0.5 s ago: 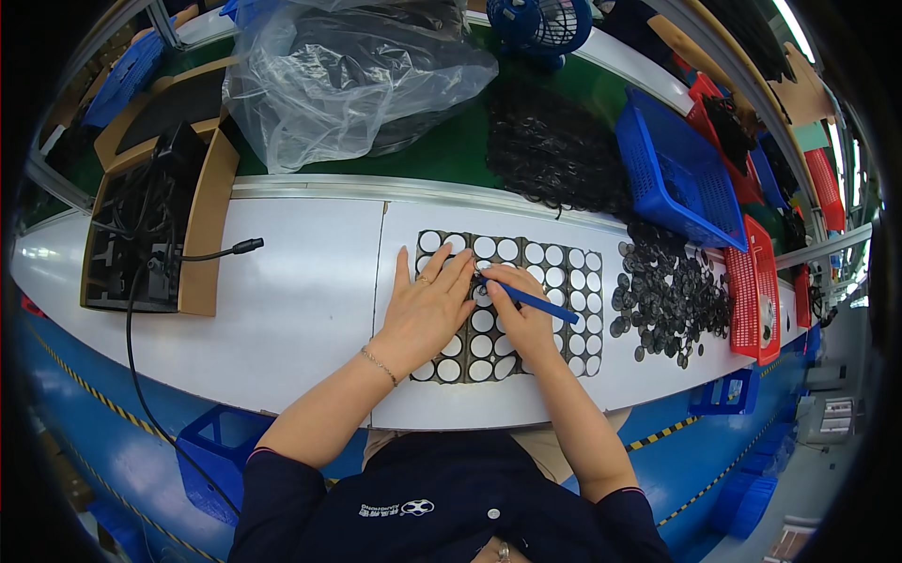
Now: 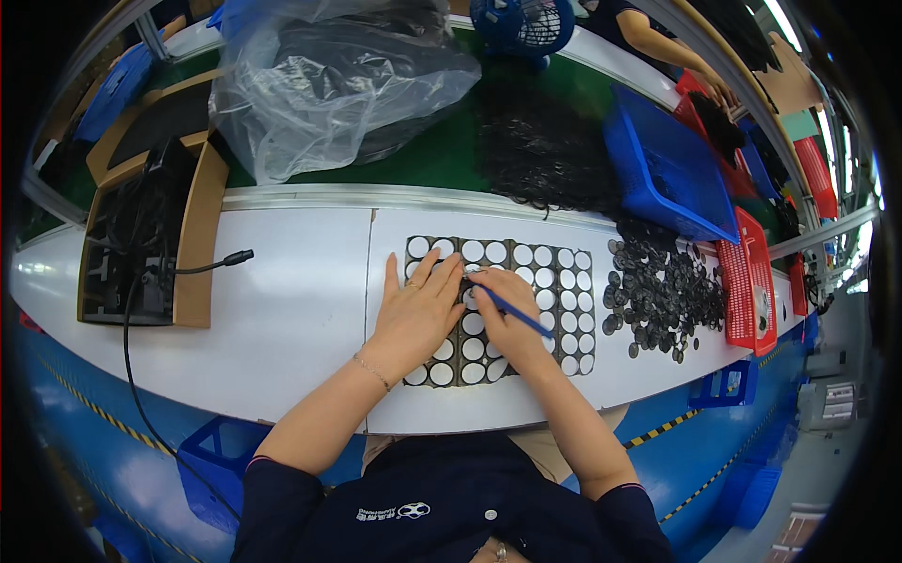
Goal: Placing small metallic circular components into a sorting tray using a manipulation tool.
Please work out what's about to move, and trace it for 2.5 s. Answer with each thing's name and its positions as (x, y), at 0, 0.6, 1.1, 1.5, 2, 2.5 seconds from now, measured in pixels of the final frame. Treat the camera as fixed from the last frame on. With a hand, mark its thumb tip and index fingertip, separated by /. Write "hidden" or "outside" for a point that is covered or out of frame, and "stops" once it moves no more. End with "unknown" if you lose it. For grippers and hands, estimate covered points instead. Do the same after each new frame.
blue pen-like tool: (510, 310) (694, 166) (675, 162) (576, 289) (514, 333) (526, 327)
left hand: (456, 309)/(454, 267) (440, 310)/(439, 270) (444, 314)/(445, 271) (448, 314)/(449, 270) (447, 359)/(451, 316) (446, 358)/(452, 318)
right hand: (473, 295)/(470, 278) (675, 143)/(668, 133) (667, 155)/(660, 164) (540, 269)/(531, 261) (476, 319)/(476, 306) (517, 284)/(521, 262)

